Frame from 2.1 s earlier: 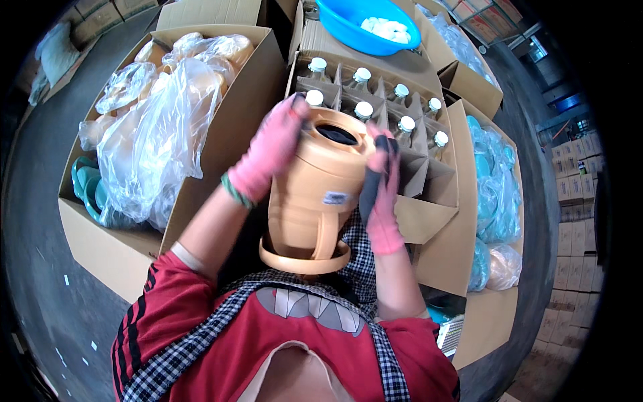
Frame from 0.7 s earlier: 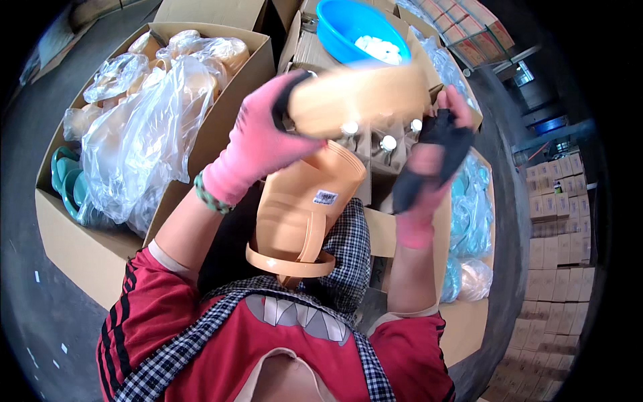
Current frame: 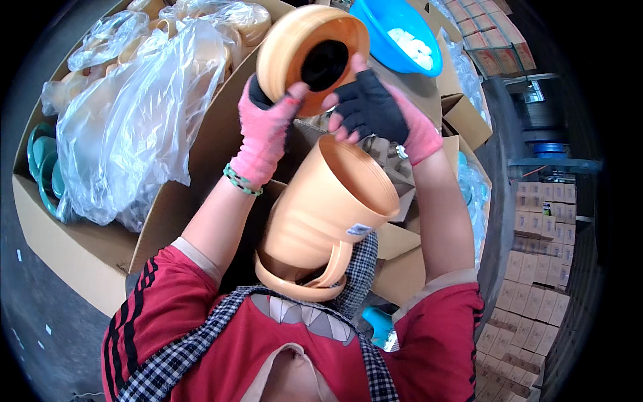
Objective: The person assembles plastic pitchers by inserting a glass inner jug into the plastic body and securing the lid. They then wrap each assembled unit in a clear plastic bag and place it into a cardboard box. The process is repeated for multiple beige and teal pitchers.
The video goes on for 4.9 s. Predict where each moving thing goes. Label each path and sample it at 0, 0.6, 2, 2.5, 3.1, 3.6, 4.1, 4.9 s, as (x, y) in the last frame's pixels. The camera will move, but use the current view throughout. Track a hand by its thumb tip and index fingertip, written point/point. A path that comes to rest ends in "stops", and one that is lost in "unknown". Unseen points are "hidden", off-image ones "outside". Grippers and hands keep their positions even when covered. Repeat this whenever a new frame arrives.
beige screw lid with black center: (314, 60) (280, 61) (239, 51) (252, 143) (253, 155) (373, 157) (365, 166) (355, 162)
silvered glass inner jug: hidden (315, 111) (381, 85) (349, 160) (338, 171) hidden hidden hidden
left hand: (306, 87)/(283, 69) (256, 70)/(257, 65) (298, 56)/(317, 48) (284, 105)/(329, 114) (323, 129)/(337, 108) (346, 171)/(357, 109) (350, 177)/(343, 131) (332, 120)/(340, 120)
right hand: (351, 65)/(332, 101) (310, 121)/(315, 92) (410, 160)/(385, 141) (373, 195)/(378, 148) (345, 187)/(360, 172) (434, 151)/(403, 126) (416, 151)/(381, 139) (411, 187)/(384, 162)

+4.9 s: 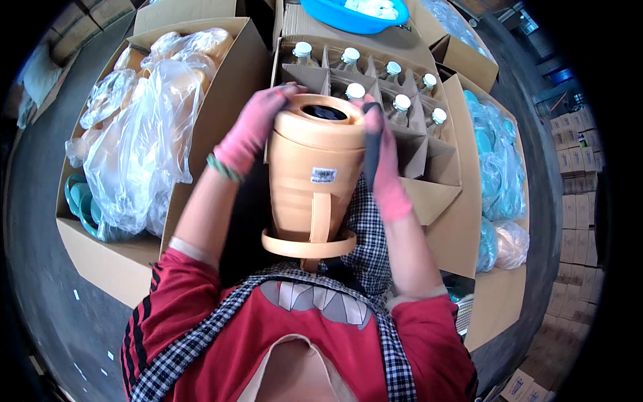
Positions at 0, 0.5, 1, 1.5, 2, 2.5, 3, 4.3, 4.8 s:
beige plastic pitcher body: (313, 189) (324, 189) (315, 190) (307, 203) (300, 190) (319, 193) (319, 193) (319, 193) (320, 175)
beige screw lid with black center: (323, 120) (341, 122) (327, 126) (342, 170) (323, 137) (327, 136) (331, 134) (331, 134) (335, 129)
clear plastic bag: (141, 151) (141, 151) (141, 151) (141, 151) (141, 151) (206, 178) (319, 39) (330, 127) (299, 97)
left hand: (292, 93)/(304, 91) (305, 102)/(305, 91) (310, 113)/(312, 95) (304, 118)/(336, 123) (248, 115)/(219, 94) (260, 219)/(261, 197) (222, 6)/outside (267, 202)/(281, 188) (270, 263)/(279, 239)
right hand: (378, 120)/(352, 110) (394, 112)/(376, 105) (373, 119)/(359, 113) (366, 171)/(361, 161) (329, 127)/(345, 128) (289, 142)/(284, 100) (474, 70)/(482, 48) (358, 242)/(361, 229) (298, 229)/(304, 224)

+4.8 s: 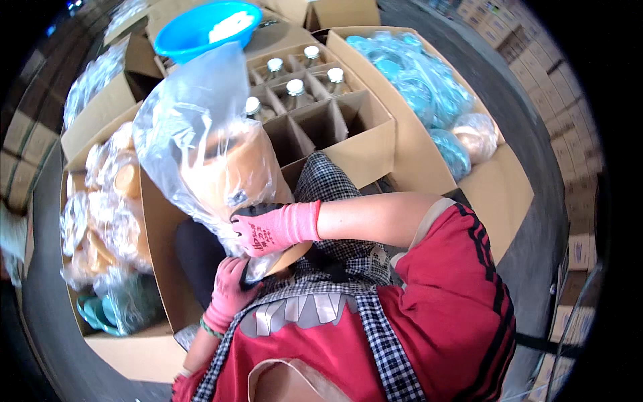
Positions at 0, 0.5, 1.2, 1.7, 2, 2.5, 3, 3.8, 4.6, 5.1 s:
beige plastic pitcher body: (241, 191) (239, 226) (185, 261) (214, 223) (237, 212) (253, 204) (275, 191) (312, 57) (474, 153) (461, 156)
beige screw lid with black center: (223, 151) hidden hidden hidden hidden (343, 196) (354, 204) (376, 140) hidden hidden
clear plastic bag: (206, 141) (306, 104) (262, 183) (269, 223) (273, 192) (272, 205) (286, 196) (343, 61) (467, 157) (457, 160)
teal plastic pitcher body: (449, 153) (449, 153) (449, 153) (449, 153) (449, 153) (449, 153) (470, 150) (453, 271) (413, 260) (409, 253)
clear plastic bag: (451, 156) (451, 156) (451, 156) (451, 156) (451, 156) (451, 156) (466, 153) (442, 279) (407, 261) (402, 260)
left hand: (255, 284)/(247, 261) (110, 277)/(115, 281) (90, 210)/(82, 183) (154, 217)/(137, 175) (231, 311)/(216, 238) (232, 318)/(220, 302) (223, 254)/(210, 242) unknown
right hand: (257, 244)/(259, 237) (308, 128)/(296, 105) (273, 194)/(270, 174) (292, 193)/(292, 212) (229, 202)/(223, 199) (441, 137)/(453, 112) (492, 150)/(500, 145) (484, 275)/(500, 261) (433, 271)/(442, 260) (428, 260)/(439, 247)

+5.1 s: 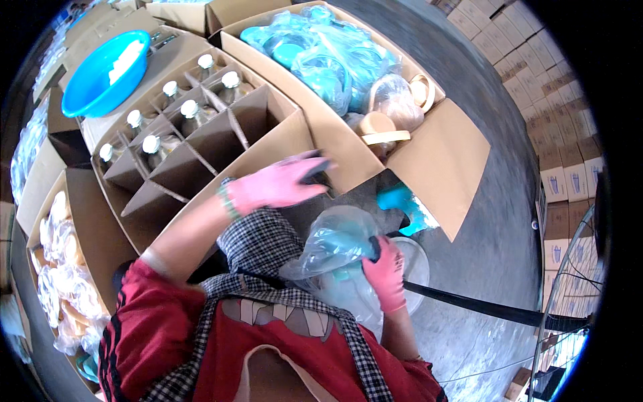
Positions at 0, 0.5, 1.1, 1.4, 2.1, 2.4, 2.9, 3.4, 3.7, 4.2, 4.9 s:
teal plastic pitcher body: (342, 251) (116, 308) (129, 280) (246, 269) (233, 274) (223, 229) (254, 229) (222, 239) (92, 216) (190, 225) (154, 248)
teal screw lid with black center: hidden hidden hidden (168, 304) (153, 300) (153, 302) (153, 304) (153, 307) (27, 228) (139, 188) (118, 208)
clear plastic bag: (334, 261) (153, 337) (149, 317) (191, 258) (193, 270) (179, 260) (199, 257) (180, 275) (211, 257) (195, 303) (195, 303)
left hand: (317, 190)/(327, 162) (226, 274)/(192, 203) (164, 322)/(130, 263) (205, 322)/(165, 271) (179, 228)/(185, 210) (171, 268)/(152, 252) (182, 278)/(164, 261) (163, 294)/(155, 279) (236, 306)/(237, 295) (98, 306)/(96, 294) (125, 228)/(109, 222)
right hand: (362, 256)/(373, 239) (142, 144)/(116, 61) (31, 243)/(8, 172) (202, 241)/(200, 198) (323, 249)/(305, 164) (271, 191)/(280, 130) (315, 167)/(332, 146) (180, 223)/(154, 200) (131, 232)/(136, 173) (230, 299)/(220, 274) (135, 176)/(132, 169)

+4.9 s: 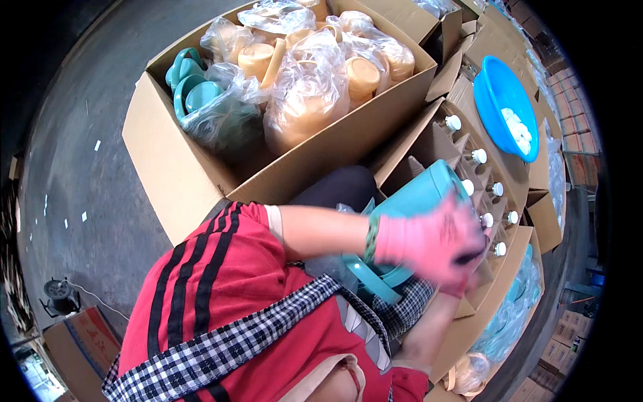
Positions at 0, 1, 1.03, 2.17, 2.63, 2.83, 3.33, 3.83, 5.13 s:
silvered glass inner jug: (466, 188) (466, 188) (466, 188) (466, 188) (454, 193) (452, 194) (516, 197) (500, 134) (453, 218)
teal plastic pitcher body: (402, 221) (412, 240) (409, 241) (414, 236) stops
teal screw lid with black center: (449, 189) (464, 201) (465, 202) (445, 117) (440, 129) (441, 127) (412, 110) (390, 75) (475, 162)
left hand: (471, 251)/(473, 225) (459, 208)/(465, 165) (459, 222)/(473, 174) (418, 111)/(427, 113) (415, 122)/(420, 123) (415, 122)/(419, 124) (404, 114)/(420, 118) (448, 97)/(461, 103) (466, 135)/(472, 105)
right hand: (491, 245)/(483, 217) (498, 243)/(486, 224) (501, 247)/(488, 224) (515, 192)/(505, 194) (449, 186)/(466, 181) (445, 192)/(461, 186) (553, 216)/(557, 218) (485, 224)/(503, 205) (519, 211)/(494, 187)

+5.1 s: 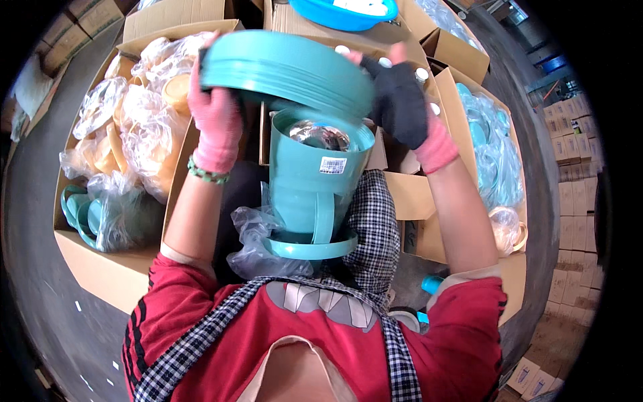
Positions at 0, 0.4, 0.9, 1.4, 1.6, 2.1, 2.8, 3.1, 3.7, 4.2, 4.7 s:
teal plastic pitcher body: (314, 186) (313, 189) (316, 186) (310, 184) (318, 182) (302, 183) (304, 183) (327, 200) (314, 200) (312, 191) (338, 199)
teal screw lid with black center: (286, 72) (324, 110) (326, 117) (318, 117) (327, 116) (309, 117) (314, 121) (352, 139) (344, 156) (335, 135) (387, 137)
clear plastic bag: (256, 246) (256, 246) (256, 246) (256, 246) (256, 246) (256, 246) (256, 246) (256, 246) (256, 246) (256, 246) (199, 205)
left hand: (247, 64)/(236, 34) (293, 127)/(285, 73) (294, 133)/(303, 101) (278, 88)/(296, 90) (290, 84)/(289, 72) (279, 97)/(285, 95) (288, 105)/(300, 94) (306, 121)/(298, 99) (292, 115)/(323, 121) (281, 126)/(306, 123) (114, 171)/(123, 165)
right hand: (379, 64)/(337, 70) (376, 85)/(349, 85) (373, 107)/(353, 93) (376, 103)/(354, 97) (398, 108)/(379, 97) (356, 124)/(340, 112) (356, 120)/(343, 114) (386, 114)/(365, 111) (319, 146)/(346, 151) (347, 214)/(364, 208) (349, 248)/(349, 245)

